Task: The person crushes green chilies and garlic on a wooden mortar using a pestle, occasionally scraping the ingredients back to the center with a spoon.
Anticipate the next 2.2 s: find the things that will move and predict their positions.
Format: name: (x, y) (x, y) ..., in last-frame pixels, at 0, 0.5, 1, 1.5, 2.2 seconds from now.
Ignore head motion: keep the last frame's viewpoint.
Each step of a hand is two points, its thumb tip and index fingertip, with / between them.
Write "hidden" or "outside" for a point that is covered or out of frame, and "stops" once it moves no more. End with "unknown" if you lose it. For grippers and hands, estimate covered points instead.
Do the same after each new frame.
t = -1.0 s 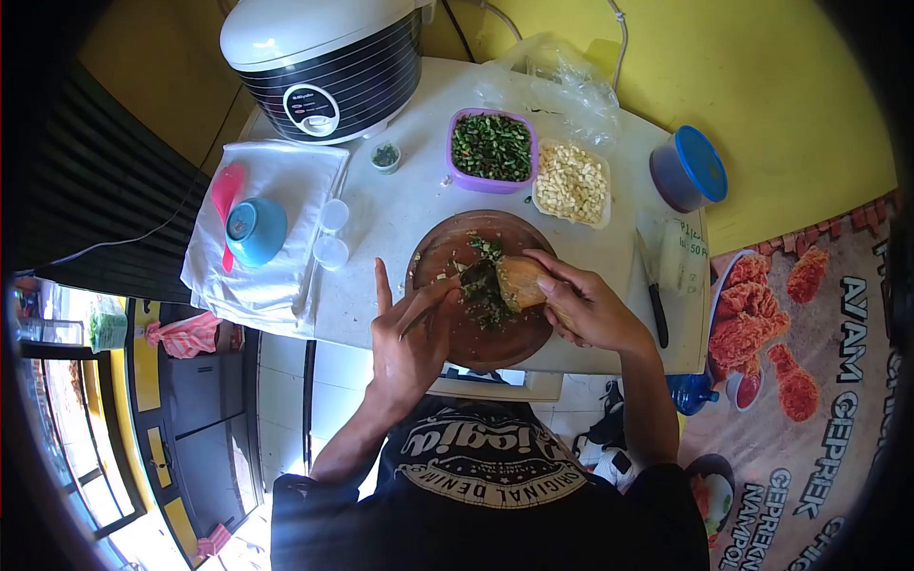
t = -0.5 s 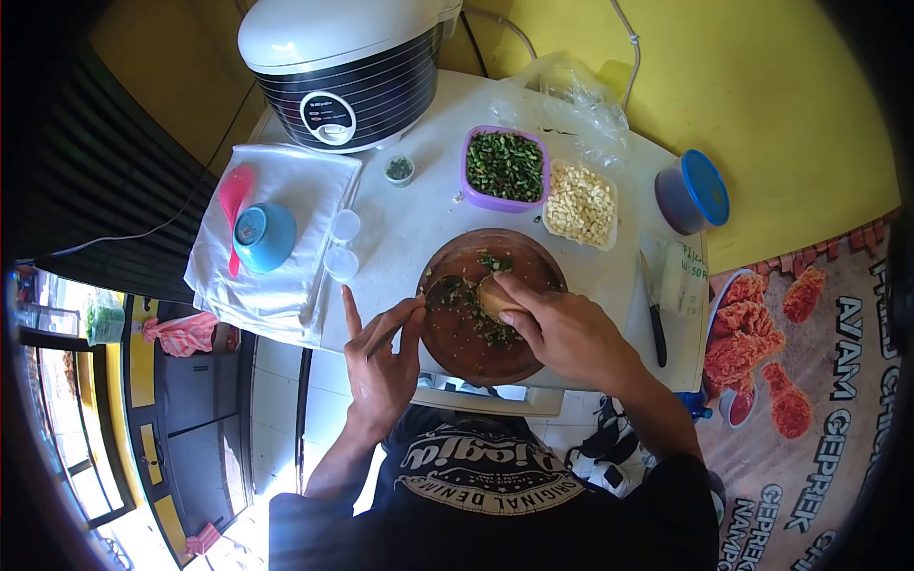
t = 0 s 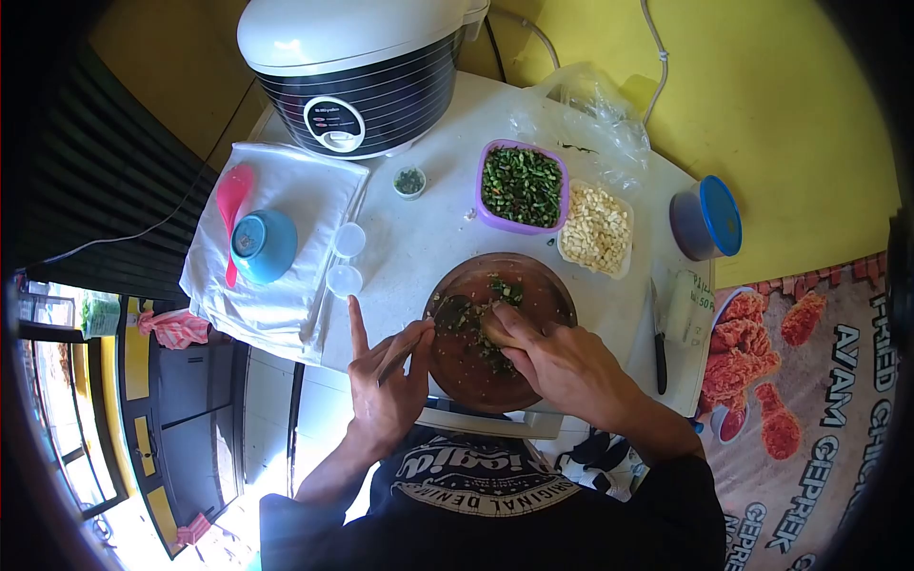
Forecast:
wooden pestle: (503, 328) (496, 323) (548, 315) (544, 336) (511, 326)
metal spoon: (414, 340) (421, 339) (465, 314) (467, 339) (416, 338)
left hand: (426, 336)/(429, 325) (429, 334)/(433, 323) (471, 316)/(480, 303) (472, 342)/(481, 327) (426, 336)/(429, 322)
right hand: (512, 353)/(504, 305) (504, 350)/(500, 300) (562, 327)/(560, 286) (553, 353)/(553, 304) (522, 347)/(507, 303)

